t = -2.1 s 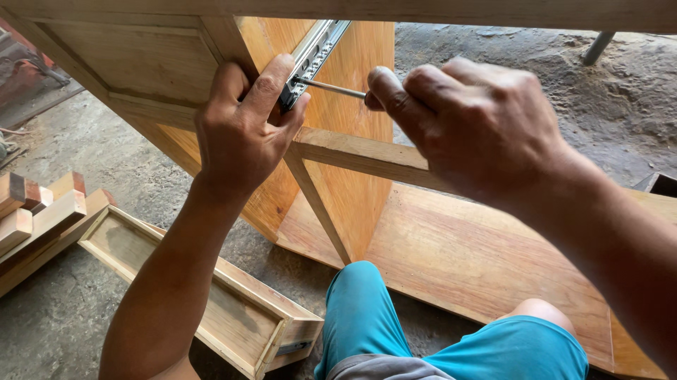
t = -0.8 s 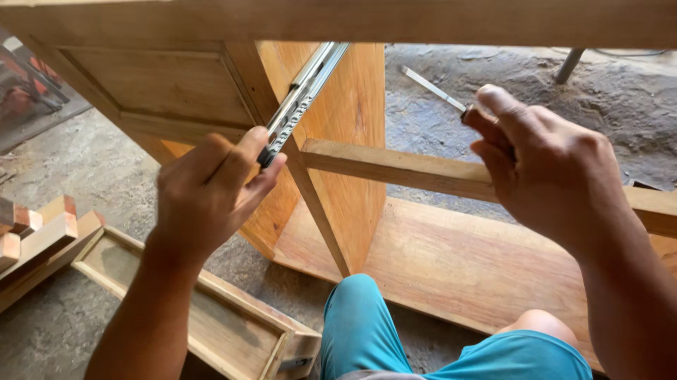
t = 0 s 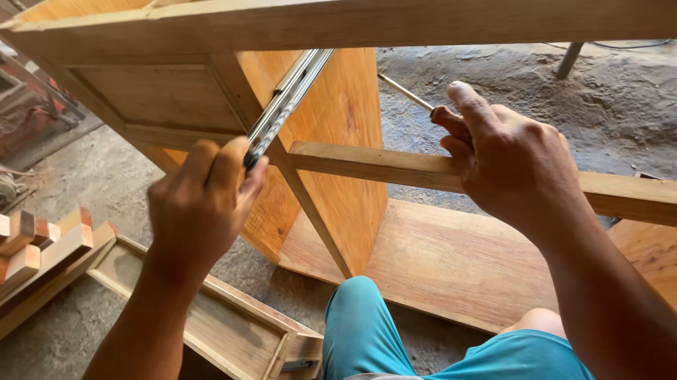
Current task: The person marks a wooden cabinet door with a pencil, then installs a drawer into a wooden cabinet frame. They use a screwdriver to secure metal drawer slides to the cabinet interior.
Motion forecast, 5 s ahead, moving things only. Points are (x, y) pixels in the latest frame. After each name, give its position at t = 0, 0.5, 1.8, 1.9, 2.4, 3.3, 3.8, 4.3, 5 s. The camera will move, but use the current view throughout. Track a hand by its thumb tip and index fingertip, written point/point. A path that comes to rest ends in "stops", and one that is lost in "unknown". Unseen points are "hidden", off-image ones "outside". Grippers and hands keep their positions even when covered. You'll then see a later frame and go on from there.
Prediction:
red-handled screwdriver: (436, 112) (437, 115) (431, 120) (430, 116) (431, 117) (434, 115) (437, 118) (436, 117) outside
metal drawer slide: (287, 99) (298, 84) (287, 97) (287, 89) (279, 101) (303, 80) (308, 78) (307, 80) hidden
left hand: (265, 157)/(244, 144) (257, 135)/(257, 138) (237, 159)/(253, 142) (247, 147)/(256, 137) (236, 161)/(251, 147) (288, 137)/(275, 97) (295, 119)/(281, 88) (300, 121)/(281, 89) (423, 276)/(429, 276)
right hand: (447, 138)/(459, 85) (446, 141)/(458, 89) (441, 145)/(455, 95) (440, 143)/(454, 93) (443, 141)/(455, 90) (448, 143)/(460, 91) (448, 146)/(461, 92) (447, 142)/(457, 96) outside

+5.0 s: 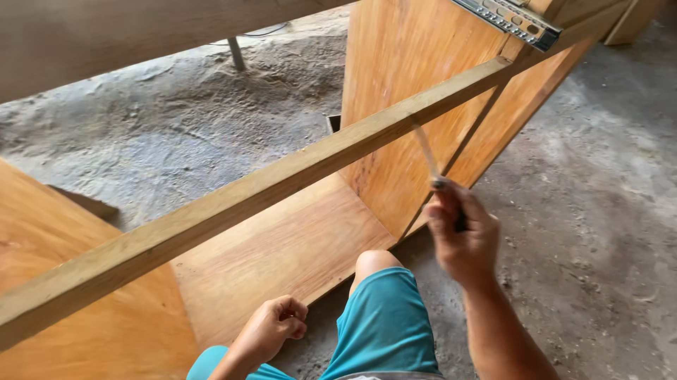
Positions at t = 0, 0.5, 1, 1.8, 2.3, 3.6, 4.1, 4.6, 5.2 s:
red-handled screwdriver: (438, 183) outside outside (525, 39) (376, 241) (371, 205) (368, 194) (291, 126) (307, 99)
left hand: (298, 323)/(303, 318) (315, 277)/(315, 282) (320, 217)/(325, 218) (331, 162)/(336, 161) (354, 180)/(360, 182) (372, 170)/(386, 175) (349, 203)/(358, 201) (282, 137)/(289, 139) (279, 78)/(291, 87)
right hand: (429, 200)/(435, 180) (550, 19)/outside outside (494, 74)/(531, 42) (382, 256)/(408, 231) (372, 219)/(396, 191) (367, 211)/(394, 192) (450, 45)/outside (418, 17)/outside

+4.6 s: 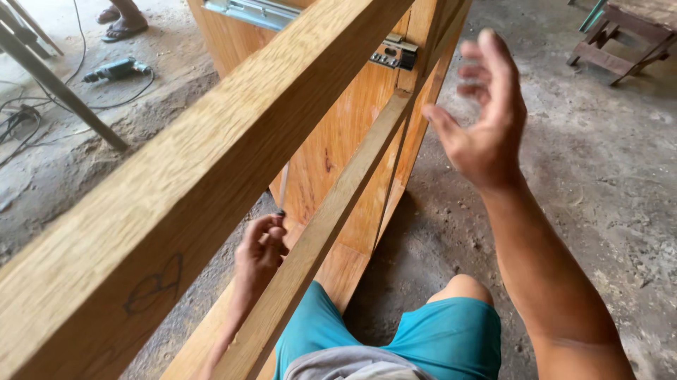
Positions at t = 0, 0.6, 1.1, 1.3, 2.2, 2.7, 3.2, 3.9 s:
red-handled screwdriver: (280, 213) (300, 185) (322, 153) (325, 151) (326, 152) (326, 151) (332, 148) (348, 111)
left hand: (278, 228)/(281, 225) (289, 184)/(293, 184) (318, 174)/(319, 162) (321, 173)/(319, 160) (322, 173)/(321, 158) (321, 171)/(319, 158) (323, 171)/(326, 156) (303, 164)/(304, 140)
right hand: (427, 101)/(484, 51) (391, 87)/(455, 24) (394, 84)/(467, 5) (393, 81)/(464, 4) (402, 80)/(468, 12) (406, 88)/(466, 29) (411, 80)/(446, 42) (409, 79)/(445, 42)

